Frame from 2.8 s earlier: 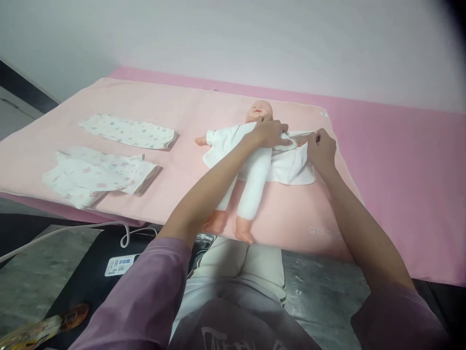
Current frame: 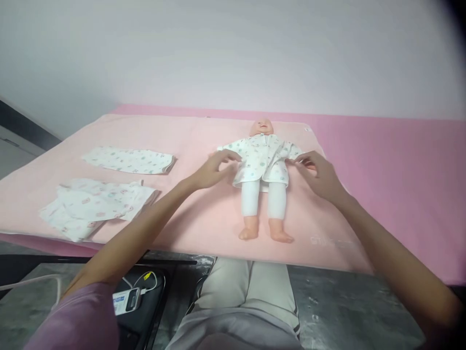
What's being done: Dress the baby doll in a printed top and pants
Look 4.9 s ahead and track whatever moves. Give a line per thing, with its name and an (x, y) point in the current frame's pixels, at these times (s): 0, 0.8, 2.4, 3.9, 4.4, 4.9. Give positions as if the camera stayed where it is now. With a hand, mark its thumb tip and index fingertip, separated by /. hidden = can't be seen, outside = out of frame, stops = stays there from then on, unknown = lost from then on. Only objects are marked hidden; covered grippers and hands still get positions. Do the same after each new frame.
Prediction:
white printed baby top: (262, 158) (261, 160) (262, 157) (263, 162) (261, 165) (260, 169)
left hand: (239, 166)/(242, 162) (217, 148)/(223, 147) (227, 167)/(220, 158) (207, 163)/(205, 169) (233, 142)/(230, 143) (243, 139)/(242, 145)
right hand: (293, 166)/(292, 163) (309, 158)/(302, 152) (302, 166)/(308, 160) (317, 174)/(326, 183) (289, 142)/(287, 144) (281, 146)/(279, 142)

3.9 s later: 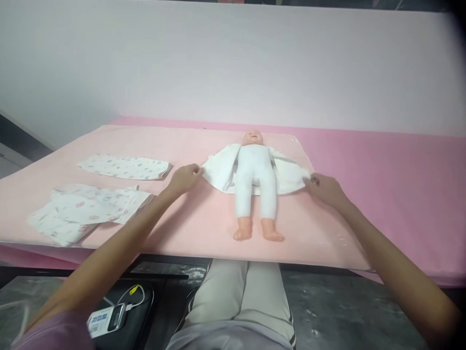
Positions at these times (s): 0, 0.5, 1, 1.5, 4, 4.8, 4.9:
left hand: (202, 169)/(200, 175) (227, 150)/(224, 152) (236, 148)/(236, 154) (236, 152)/(235, 152) unknown
right hand: (303, 179)/(312, 187) (277, 150)/(276, 152) (271, 154)/(269, 151) (272, 156)/(272, 149) (256, 309)/(254, 321) stops

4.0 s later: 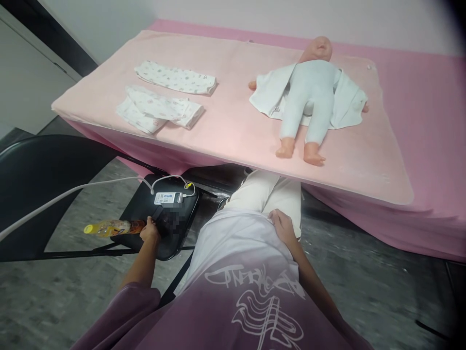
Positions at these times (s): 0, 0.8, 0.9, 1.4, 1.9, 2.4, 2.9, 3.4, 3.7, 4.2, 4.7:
black smartphone: (167, 222) (167, 220) (168, 221) (169, 221) (167, 218) (208, 191) (222, 183) (231, 179) (236, 180) stops
right hand: (274, 212)/(270, 220) (274, 212)/(270, 220) (275, 212)/(270, 220) (274, 212)/(270, 220) (272, 210)/(268, 219) (221, 190)/(222, 176) (229, 178)/(225, 172) (239, 173)/(233, 170) (241, 173)/(238, 171) (240, 176)/(237, 169) (237, 183)/(239, 166)

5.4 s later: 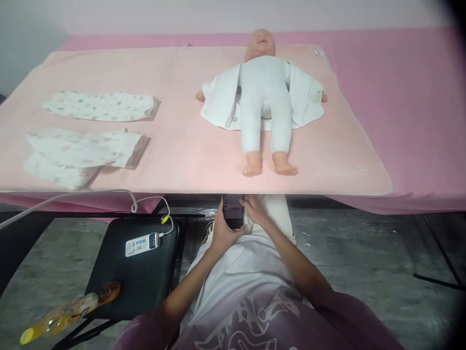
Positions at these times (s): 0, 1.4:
right hand: (240, 200)/(238, 195) (291, 191)/(283, 209)

